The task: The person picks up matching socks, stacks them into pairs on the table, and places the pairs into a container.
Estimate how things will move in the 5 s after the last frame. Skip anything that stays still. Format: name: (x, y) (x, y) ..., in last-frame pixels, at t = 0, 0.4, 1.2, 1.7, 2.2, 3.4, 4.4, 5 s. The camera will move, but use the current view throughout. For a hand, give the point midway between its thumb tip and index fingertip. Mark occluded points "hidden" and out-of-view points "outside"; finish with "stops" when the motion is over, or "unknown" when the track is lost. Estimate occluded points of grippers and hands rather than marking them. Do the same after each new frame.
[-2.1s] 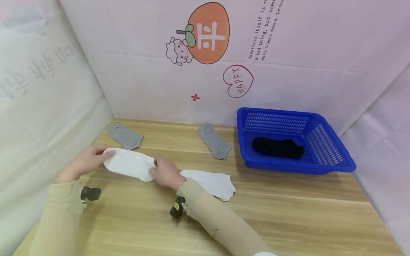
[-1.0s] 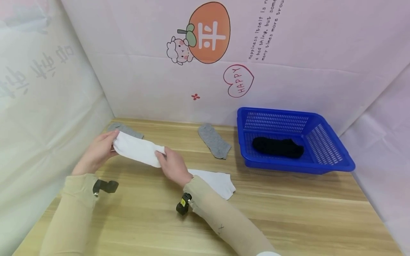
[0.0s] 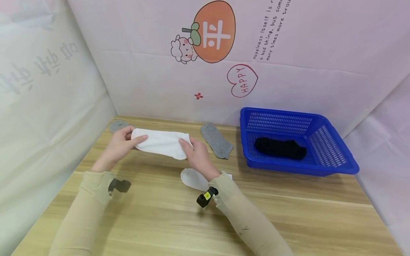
white ankle sock: (161, 142) (171, 142) (185, 148) (192, 151) (199, 157) (209, 177) (208, 180) (208, 181)
left hand: (149, 136) (155, 138) (169, 144) (174, 146) (181, 151) (191, 168) (190, 170) (188, 170)
right hand: (184, 141) (192, 139) (208, 147) (216, 150) (223, 156) (234, 178) (233, 181) (235, 182)

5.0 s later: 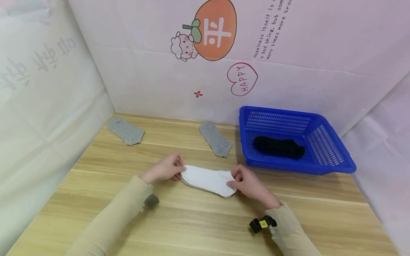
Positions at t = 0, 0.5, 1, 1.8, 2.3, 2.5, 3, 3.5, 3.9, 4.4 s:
white ankle sock: (208, 179) (209, 180) (209, 180) (210, 180) (209, 179) (210, 179) (209, 180) (209, 179) (210, 174) (210, 167)
left hand: (188, 168) (192, 173) (191, 173) (190, 175) (192, 170) (193, 172) (194, 175) (194, 176) (197, 171) (199, 159)
right hand: (235, 180) (237, 182) (231, 183) (231, 182) (232, 180) (231, 179) (231, 183) (231, 179) (231, 173) (230, 164)

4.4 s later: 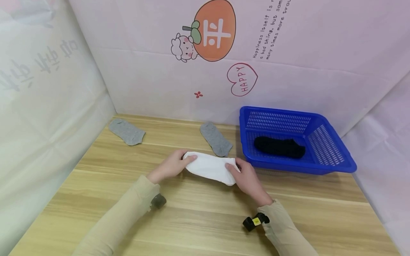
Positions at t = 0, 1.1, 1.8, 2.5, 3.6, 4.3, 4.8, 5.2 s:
white ankle sock: (210, 166) (213, 154) (223, 144) (236, 135) (252, 127) (265, 120) (275, 113) (280, 111)
left hand: (199, 159) (198, 142) (206, 129) (216, 123) (236, 118) (248, 112) (258, 104) (263, 103)
right hand: (230, 164) (236, 150) (249, 140) (262, 132) (275, 125) (288, 117) (298, 109) (305, 107)

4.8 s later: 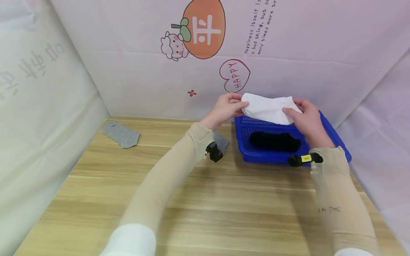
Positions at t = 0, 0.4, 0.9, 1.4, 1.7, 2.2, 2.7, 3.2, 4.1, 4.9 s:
white ankle sock: (268, 109) (274, 107) (284, 112) (293, 116) (296, 120) (293, 121) (291, 130) (289, 137) (289, 140) (286, 140)
left hand: (251, 100) (256, 99) (259, 108) (264, 113) (268, 116) (265, 122) (271, 131) (269, 131) (270, 135) (272, 124)
right hand: (292, 103) (298, 101) (301, 105) (308, 110) (309, 111) (310, 113) (306, 124) (303, 132) (301, 140) (301, 124)

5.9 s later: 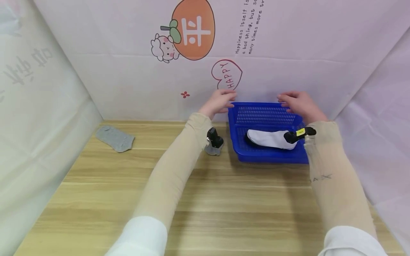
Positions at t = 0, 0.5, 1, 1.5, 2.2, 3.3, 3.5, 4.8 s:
gray ankle sock: (213, 148) (213, 148) (213, 148) (213, 148) (213, 148) (205, 137) (206, 138) (206, 141)
left hand: (240, 93) (221, 83) (206, 80) (198, 90) (195, 106) (199, 124) (199, 123) (200, 129)
right hand: (282, 94) (270, 89) (255, 94) (238, 107) (223, 122) (213, 142) (216, 143) (223, 144)

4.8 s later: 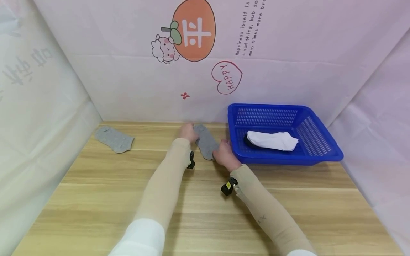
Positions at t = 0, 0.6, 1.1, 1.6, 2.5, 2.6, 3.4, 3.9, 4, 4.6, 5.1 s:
gray ankle sock: (206, 142) (206, 144) (206, 144) (203, 142) (200, 127) (200, 127) (198, 128) (197, 130) (197, 132) (194, 135) (192, 138)
left hand: (200, 130) (201, 134) (202, 135) (201, 127) (190, 111) (190, 110) (183, 112) (181, 117) (181, 117) (172, 123) (168, 127)
right hand: (223, 145) (219, 149) (218, 153) (217, 149) (215, 133) (216, 133) (217, 128) (218, 130) (218, 131) (221, 136) (224, 139)

